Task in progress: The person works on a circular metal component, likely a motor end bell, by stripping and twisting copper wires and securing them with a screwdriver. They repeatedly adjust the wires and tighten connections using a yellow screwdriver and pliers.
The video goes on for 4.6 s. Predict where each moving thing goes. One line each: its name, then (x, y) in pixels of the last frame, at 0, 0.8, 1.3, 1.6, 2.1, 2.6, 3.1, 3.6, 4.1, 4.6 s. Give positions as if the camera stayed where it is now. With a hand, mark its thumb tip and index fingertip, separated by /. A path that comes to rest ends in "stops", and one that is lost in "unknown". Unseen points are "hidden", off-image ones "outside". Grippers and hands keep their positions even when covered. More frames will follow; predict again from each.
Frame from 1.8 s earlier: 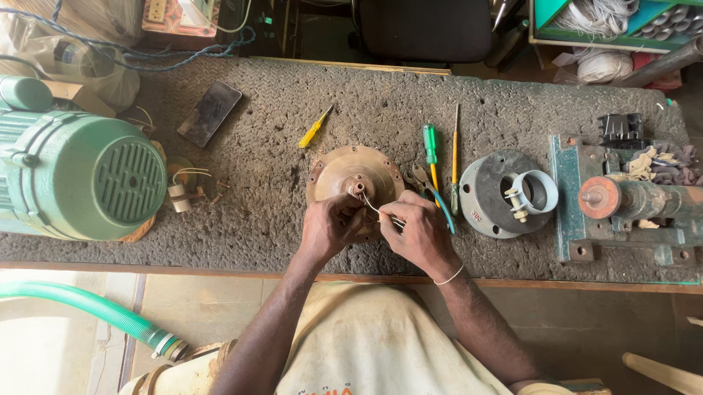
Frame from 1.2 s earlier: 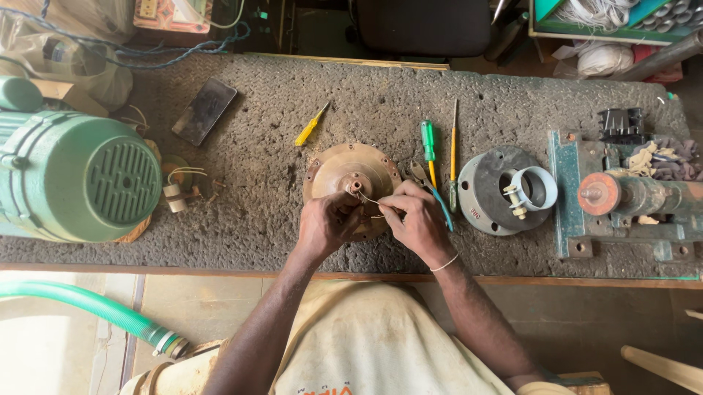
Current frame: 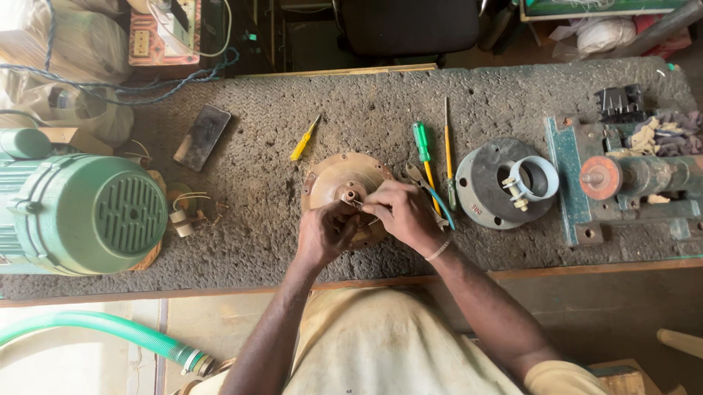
thin reddish copper lead wires: hidden (358, 219) (355, 216) (354, 215) (357, 213) (359, 212) (362, 204) stops
left hand: (356, 220)/(355, 212) (350, 194)/(347, 183) (332, 197)/(339, 184) (309, 174)/(321, 168) (305, 165)/(303, 164) (308, 172)/(308, 169) (314, 173)/(313, 169) (315, 167)/(316, 168) (310, 166)/(310, 165) (308, 167)/(307, 169)
right hand: (367, 207)/(368, 202) (369, 200)/(370, 198) (376, 208)/(378, 204) (363, 210)/(369, 198) (367, 207)/(365, 194) (368, 207)/(370, 201) (371, 195)/(368, 186) (367, 207)/(373, 184) (359, 206)/(369, 192) (358, 208)/(377, 182)

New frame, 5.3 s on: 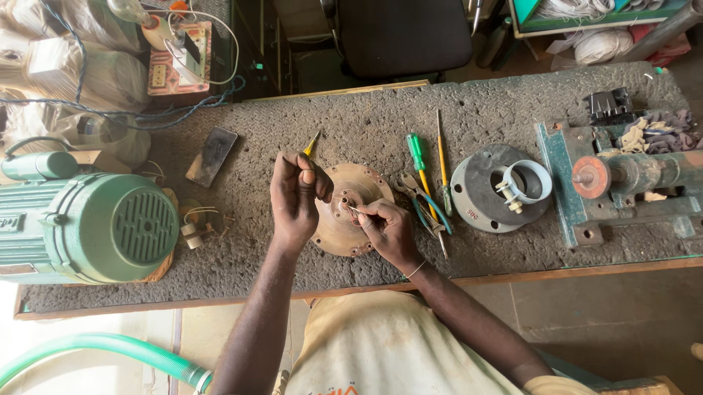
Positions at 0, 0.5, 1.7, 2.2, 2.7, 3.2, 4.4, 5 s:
left hand: (309, 168)/(309, 170) (315, 170)/(317, 172) (315, 169)/(315, 172) (340, 178)/(336, 182) (337, 183)/(334, 187) (373, 235)/(359, 220) (357, 221)/(355, 217) (359, 221)/(358, 216)
right hand: (360, 215)/(360, 213) (363, 214)/(356, 201) (362, 211)/(358, 204) (358, 207)/(364, 206) (363, 220)/(363, 213) (372, 222)/(361, 212) (365, 220)/(375, 212) (424, 205)/(424, 200)

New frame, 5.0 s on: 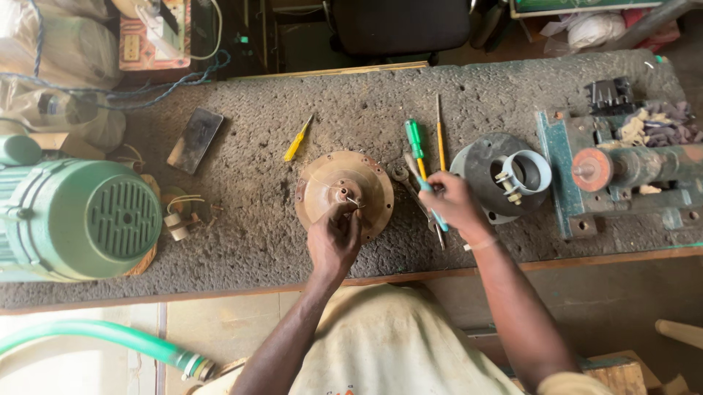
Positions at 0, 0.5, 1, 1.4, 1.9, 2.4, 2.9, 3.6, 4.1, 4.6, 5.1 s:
teal-handled pliers: (424, 187) (380, 230) (377, 230) (393, 214) (431, 182) (436, 188) stops
short white wire: (353, 201) (351, 199) (351, 199) (351, 199) (352, 198) (336, 174) (331, 171) (347, 178) (340, 182) (333, 187) (335, 186)
thin reddish copper lead wires: (346, 218) (346, 217) (345, 217) (346, 216) (355, 208) (357, 212) (354, 212) (354, 209) (358, 207) (353, 206) hidden
left hand: (355, 213)/(354, 208) (356, 209)/(353, 205) (357, 210)/(353, 206) (357, 209)/(353, 204) (344, 206)/(342, 201) (341, 191)/(340, 185) (340, 188)/(338, 186) (337, 188)/(336, 187) (337, 188)/(337, 187) (333, 184)/(334, 185) (334, 181)/(336, 181)
right hand: (421, 196)/(421, 191) (398, 261)/(373, 243) (391, 259)/(373, 246) (390, 230)/(398, 227) (411, 201)/(426, 190) (363, 208)/(362, 203) (359, 213)/(359, 201) (359, 207)/(358, 200) (365, 207)/(366, 201) (357, 213)/(360, 205) (357, 206)/(361, 203)

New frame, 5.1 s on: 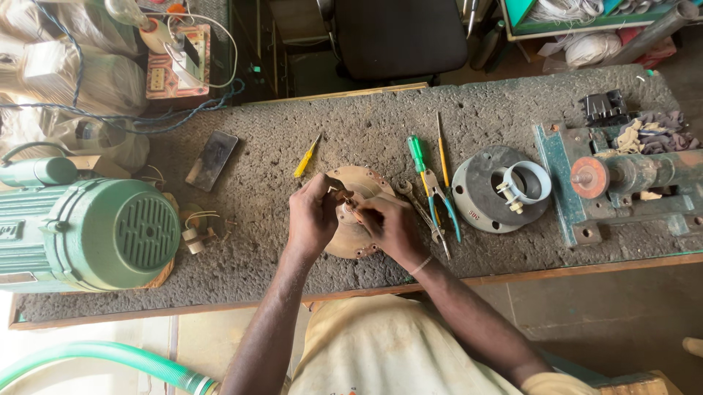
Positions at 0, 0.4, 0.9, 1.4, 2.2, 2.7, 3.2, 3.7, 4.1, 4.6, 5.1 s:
short white wire: (338, 193) (337, 195) (336, 203) (328, 185) (351, 205) (357, 186) (390, 178) (382, 178) (356, 202) (371, 182) (362, 184)
left hand: (337, 188)/(338, 188) (333, 191)/(341, 187) (330, 194)/(342, 195) (338, 187)/(341, 189) (340, 206)/(352, 198) (345, 191)/(354, 190) (373, 219)/(362, 188) (371, 221)/(368, 202) (369, 217)/(365, 204) (373, 225)/(368, 209) (376, 232)/(367, 218)
right hand: (359, 213)/(364, 209) (361, 218)/(362, 214) (353, 204)/(363, 214) (352, 217)/(363, 214) (359, 216)/(363, 217) (361, 205)/(361, 200) (380, 184)/(369, 190) (383, 176)/(386, 201) (372, 213)/(388, 233) (384, 185)/(388, 205) (373, 190)/(385, 211)

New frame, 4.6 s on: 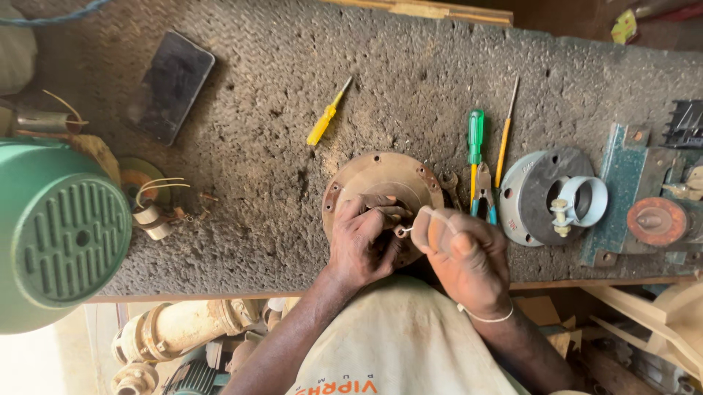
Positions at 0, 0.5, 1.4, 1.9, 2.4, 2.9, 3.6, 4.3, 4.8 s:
short white wire: (437, 218) (430, 226) (445, 167) (464, 179) stops
thin reddish copper lead wires: hidden hidden (409, 241) (400, 239) (403, 244) (410, 248) (421, 249) (412, 246) (402, 245)
left hand: (399, 233)/(400, 216) (399, 238)/(394, 223) (400, 236)/(398, 214) (385, 220)/(390, 213) (387, 221)/(388, 209) (411, 264)/(408, 231) (415, 263)/(417, 249) (396, 277)/(410, 287) (395, 240)/(390, 226)
right hand: (465, 243)/(452, 256) (453, 253)/(455, 278) (430, 195)/(439, 194) (397, 233)/(408, 230) (407, 243)/(410, 245) (414, 245)/(417, 240) (421, 245)/(423, 230) (432, 228)/(429, 225) (399, 237)/(395, 244)

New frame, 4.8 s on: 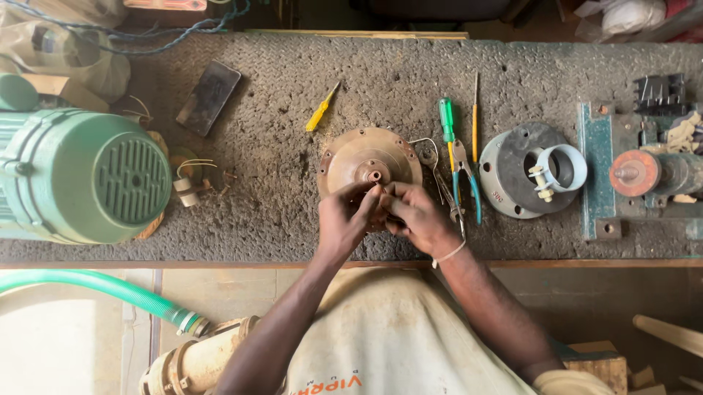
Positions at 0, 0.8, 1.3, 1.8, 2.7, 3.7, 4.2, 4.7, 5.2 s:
thin reddish copper lead wires: (381, 194) (378, 200) (377, 190) (387, 195) (379, 193) (378, 197) (372, 201) (383, 186) (397, 201)
left hand: (375, 191)/(373, 186) (379, 202)/(373, 197) (367, 201)/(368, 189) (366, 203)/(365, 195) (388, 231)/(394, 221) (367, 200)/(368, 203) (373, 207)/(362, 200) (376, 194)/(373, 180) (387, 201)/(390, 194)
right hand: (383, 197)/(380, 204) (417, 191)/(411, 197) (385, 195)/(386, 202) (398, 180)/(403, 180) (387, 198)/(389, 187) (393, 195)/(396, 189) (379, 197)/(377, 190) (393, 186)/(390, 180) (399, 208)/(406, 202)

